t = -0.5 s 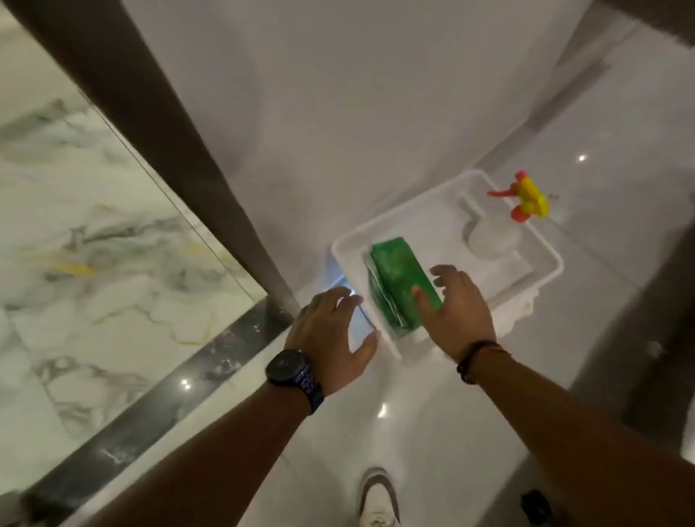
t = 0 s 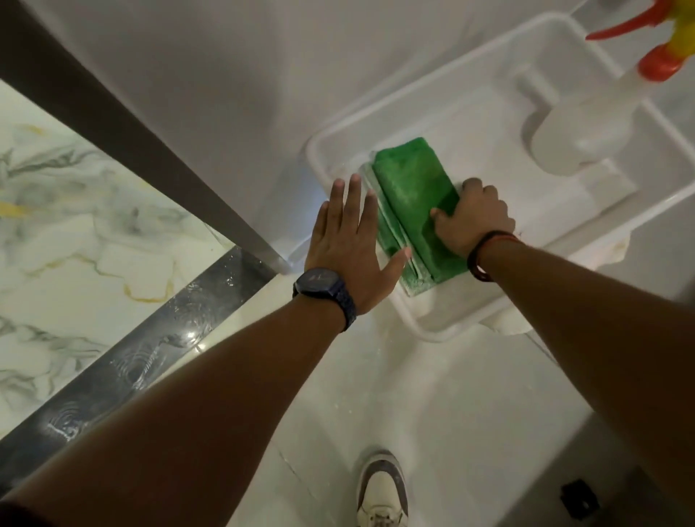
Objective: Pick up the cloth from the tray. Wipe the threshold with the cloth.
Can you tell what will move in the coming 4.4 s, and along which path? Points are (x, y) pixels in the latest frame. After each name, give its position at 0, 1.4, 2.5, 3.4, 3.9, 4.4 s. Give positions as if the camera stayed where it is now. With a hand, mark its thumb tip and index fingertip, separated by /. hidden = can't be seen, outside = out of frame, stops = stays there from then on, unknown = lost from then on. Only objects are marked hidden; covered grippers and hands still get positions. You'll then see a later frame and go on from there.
green cloth: (417, 213) (221, 312) (239, 275) (189, 324) (149, 391) (109, 383)
left hand: (405, 249)/(369, 189) (165, 379)/(127, 370) (169, 376)/(133, 366) (126, 414)/(84, 416) (101, 439)/(54, 455) (74, 463)/(28, 487)
right hand: (436, 207)/(463, 192) (204, 313)/(205, 285) (224, 274)/(229, 252) (171, 327)/(168, 303) (136, 400)/(119, 385) (85, 392)/(74, 370)

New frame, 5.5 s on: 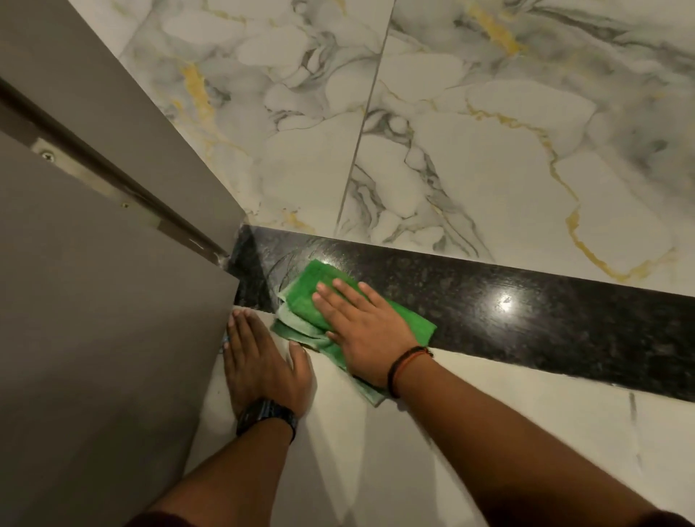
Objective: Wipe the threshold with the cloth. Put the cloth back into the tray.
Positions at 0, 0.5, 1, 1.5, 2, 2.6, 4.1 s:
green cloth: (350, 326) (296, 279) (397, 273) (502, 330) (616, 380) outside hidden
left hand: (292, 347)/(246, 317) (297, 346)/(248, 312) (306, 339)/(250, 311) (369, 369)/(310, 328) (523, 403)/(453, 342) (551, 415)/(494, 347) unknown
right hand: (332, 329)/(318, 292) (273, 282)/(266, 247) (379, 266)/(380, 232) (487, 325)/(478, 284) (599, 377)/(590, 331) outside unknown

